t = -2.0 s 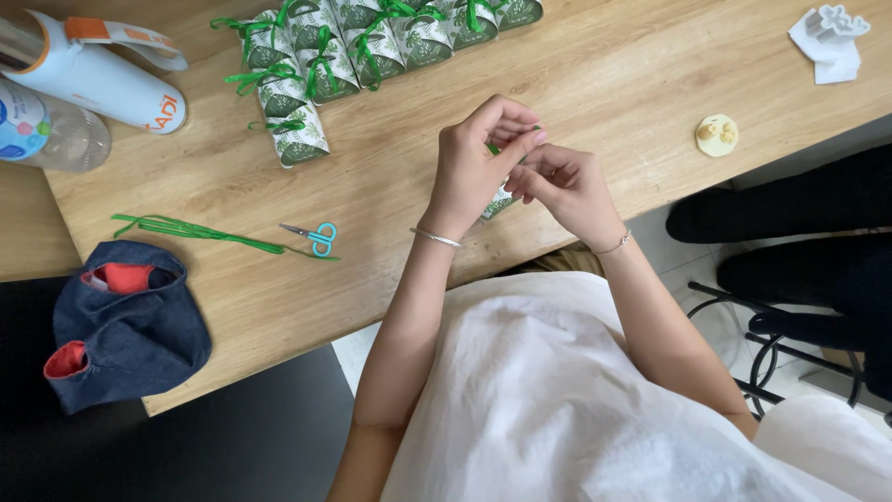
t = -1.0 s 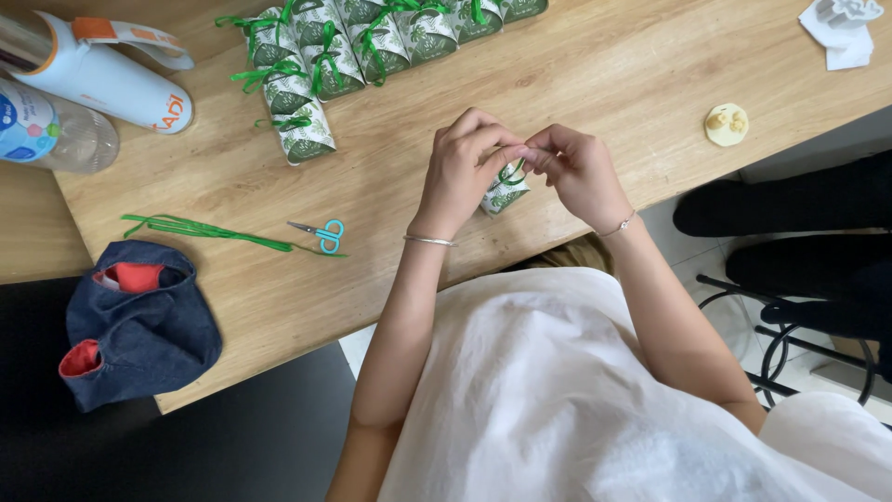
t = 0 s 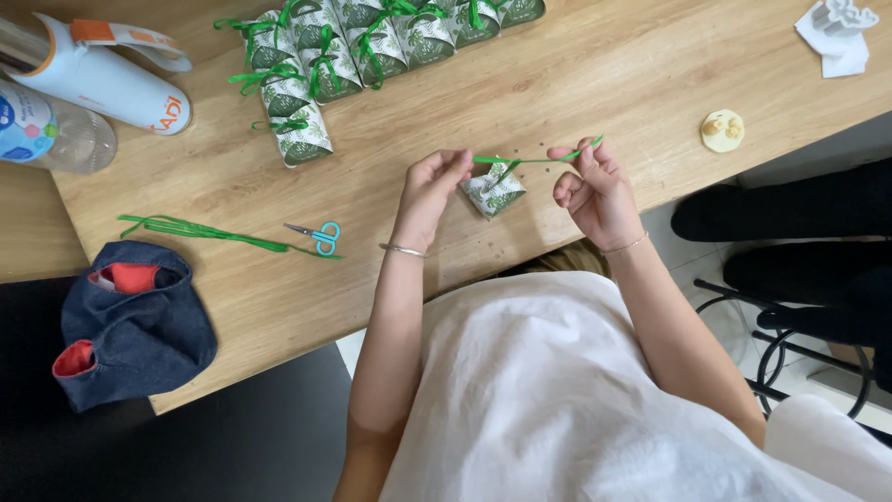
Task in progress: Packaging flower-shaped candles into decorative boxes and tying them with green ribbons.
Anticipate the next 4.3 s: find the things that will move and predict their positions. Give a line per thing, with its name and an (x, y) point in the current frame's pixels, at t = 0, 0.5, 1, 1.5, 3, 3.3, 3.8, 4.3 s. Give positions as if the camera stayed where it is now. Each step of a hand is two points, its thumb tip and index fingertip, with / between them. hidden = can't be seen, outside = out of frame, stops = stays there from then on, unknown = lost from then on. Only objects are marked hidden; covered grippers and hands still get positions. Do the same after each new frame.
green and white patterned gift box: (492, 190) (490, 195) (485, 172) (489, 174) (485, 186) (488, 183) (489, 182) (496, 178)
green ribbon: (513, 162) (490, 188) (484, 170) (486, 160) (497, 166) (488, 165) (493, 162) (495, 159)
left hand: (470, 159)/(476, 161) (377, 178)/(384, 185) (375, 189)/(383, 195) (486, 169)/(484, 150) (488, 171)/(490, 162) (489, 171)/(465, 160) (492, 168)/(480, 145) (489, 161)/(485, 162)
right hand: (587, 150)/(582, 150) (604, 169)/(600, 172) (611, 121)/(610, 124) (492, 175)/(489, 147) (509, 153)/(503, 150) (503, 160)/(496, 154) (491, 166)/(488, 154) (501, 155)/(494, 153)

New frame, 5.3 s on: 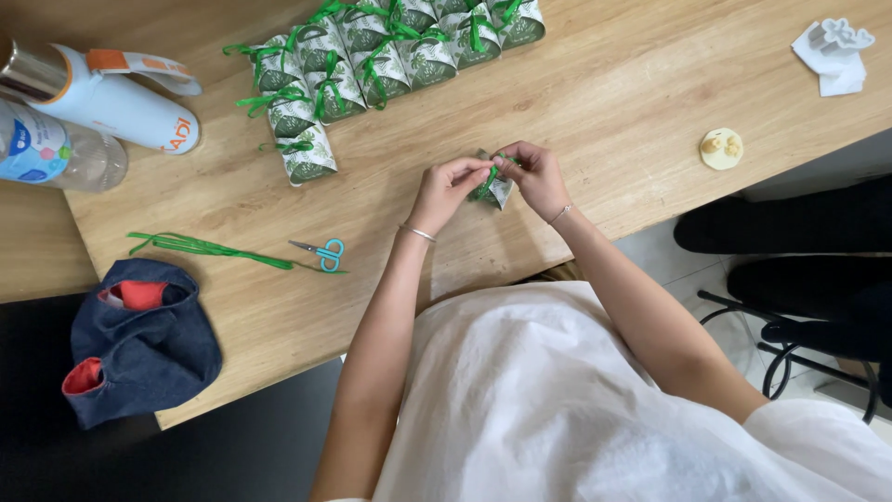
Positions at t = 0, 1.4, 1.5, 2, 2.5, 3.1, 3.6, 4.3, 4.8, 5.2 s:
green and white patterned gift box: (492, 184) (501, 187) (500, 188) (499, 188) (495, 178) (481, 177) (464, 174) (314, 171) (311, 160) outside
green ribbon: (492, 173) (498, 170) (500, 174) (495, 173) (496, 163) (489, 170) (488, 163) (369, 139) (354, 124) (274, 194)
left hand: (485, 174)/(491, 165) (485, 178)/(480, 173) (486, 180)/(481, 175) (490, 174)/(484, 171) (481, 166)/(483, 168) (459, 162)/(457, 166) (478, 174)/(474, 132) (367, 140)/(366, 131) (341, 125)/(348, 120) (361, 202)/(330, 161)
right hand: (496, 161)/(495, 160) (508, 152)/(504, 151) (501, 160)/(502, 156) (500, 162)/(498, 157) (509, 157)/(510, 152) (519, 165)/(524, 162) (543, 171)/(544, 163) (532, 204)/(528, 203) (527, 214)/(522, 213) (496, 211)/(491, 208)

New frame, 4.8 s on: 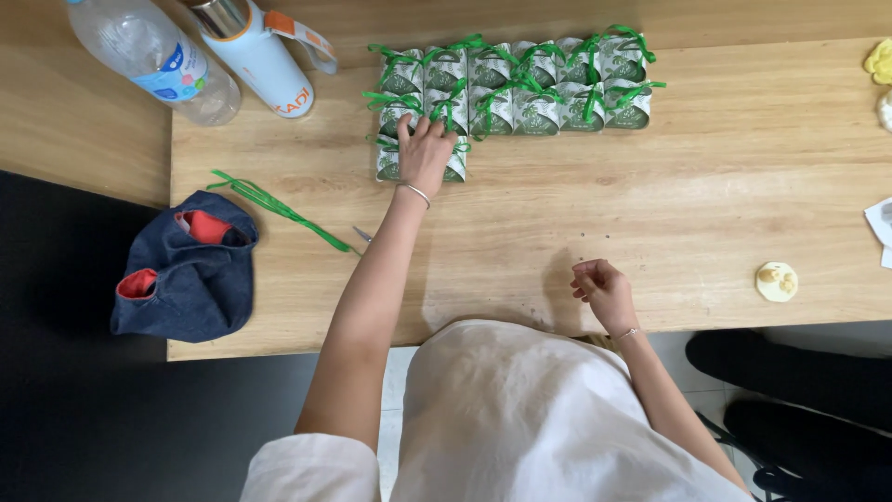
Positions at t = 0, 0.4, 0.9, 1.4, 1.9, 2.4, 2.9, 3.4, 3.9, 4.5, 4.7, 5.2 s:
green and white patterned gift box: (449, 159) (308, 217) stops
green ribbon: (459, 146) (402, 176) stops
left hand: (443, 144)/(449, 143) (458, 210)/(451, 167) outside outside outside outside outside outside unknown
right hand: (580, 273)/(575, 272) (556, 261)/(552, 257) (404, 200)/(391, 186) outside outside outside outside outside outside outside outside (307, 151)/(294, 149)

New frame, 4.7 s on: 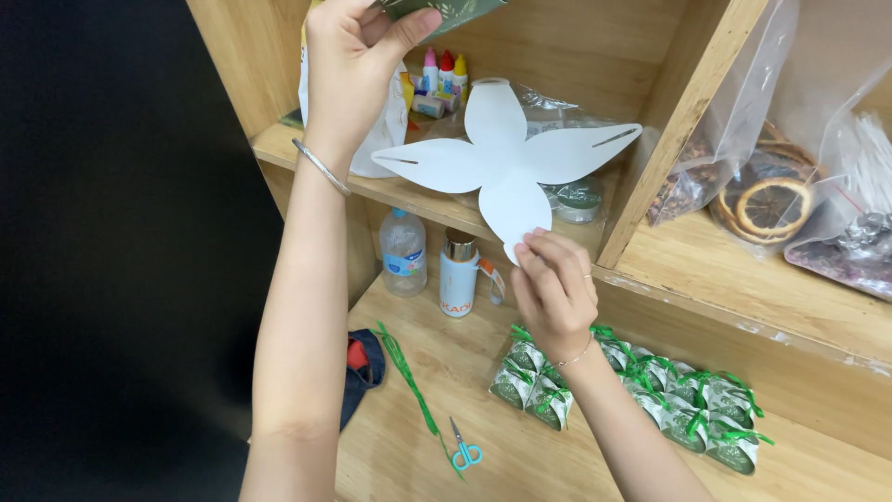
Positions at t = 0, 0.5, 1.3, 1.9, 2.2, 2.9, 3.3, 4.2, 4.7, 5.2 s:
stack of curved box blanks: (453, 7) (496, 69) (520, 136) (509, 145) (517, 134) (523, 142) (510, 143) (497, 139) stops
large flat four-petal box blank: (505, 163) (483, 244) (508, 386) (543, 373) (539, 392) (515, 398) (515, 392) outside hidden hidden
small curved four-petal box blank: hidden hidden hidden hidden hidden hidden hidden (429, 102) (297, 316) (333, 415)
left hand: (431, 20)/outside (450, 93)/(451, 69) (488, 177)/(503, 163) (469, 220)/(473, 203) (482, 205)/(491, 185) (474, 188)/(506, 174) (512, 173)/(521, 147) (342, 102)/(341, 91) (169, 393)/(197, 375) (250, 491)/(264, 460)
right hand: (523, 256)/(523, 246) (527, 363)/(536, 365) outside outside outside outside outside (693, 463)/(701, 466) unknown

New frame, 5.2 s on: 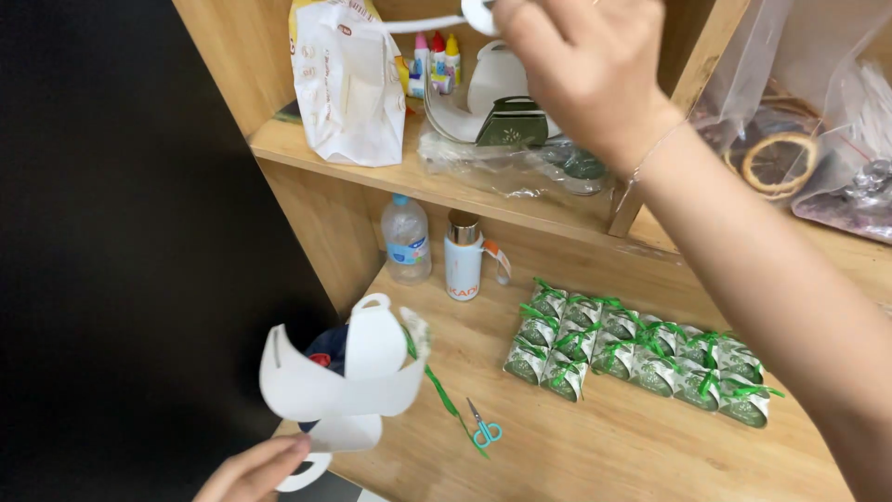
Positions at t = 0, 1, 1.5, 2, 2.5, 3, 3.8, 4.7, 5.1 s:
small curved four-petal box blank: (355, 390) (616, 383) (664, 452) (699, 467) stops
round cream flower candle: hidden outside outside outside outside (704, 492) (818, 463) stops
left hand: (283, 468)/(293, 438) (548, 457)/(568, 453) outside (565, 496)/(569, 489) (523, 439)/(525, 433) (660, 379)/(671, 365) outside outside (887, 494)/(854, 413)

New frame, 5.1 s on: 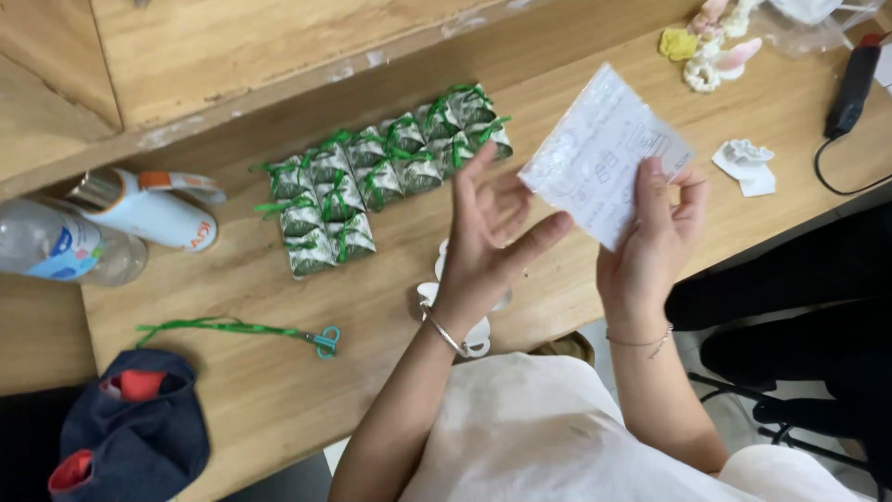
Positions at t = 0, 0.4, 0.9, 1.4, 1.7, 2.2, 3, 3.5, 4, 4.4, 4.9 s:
round cream flower candle: (477, 263) (477, 263) (477, 263) (477, 263) (477, 263) (507, 252) (439, 266) (432, 288) (440, 288) (435, 287) (439, 267)
small printed plastic pouch: (606, 156) (491, 253) (477, 310) (470, 287) (458, 297) (436, 301) (438, 269) (433, 268) (437, 273) (429, 259) (418, 258)
left hand: (557, 214)/(513, 153) (484, 258)/(483, 244) (480, 308)/(475, 299) (467, 307)/(458, 275) (464, 282)/(457, 276) (426, 273)/(416, 274) (429, 259)/(435, 254) (427, 263)/(434, 267) (425, 274)/(438, 273) (423, 263)/(423, 266) (434, 266)/(427, 263)
right hand: (652, 167)/(661, 174) (529, 262)/(553, 243) (485, 285)/(483, 280) (497, 268)/(499, 266) (485, 270)/(488, 262) (517, 276)/(519, 230) (461, 287)/(461, 237) (459, 311)/(458, 248) (463, 314)/(457, 255) (463, 310)/(451, 254) (454, 282)/(459, 236)

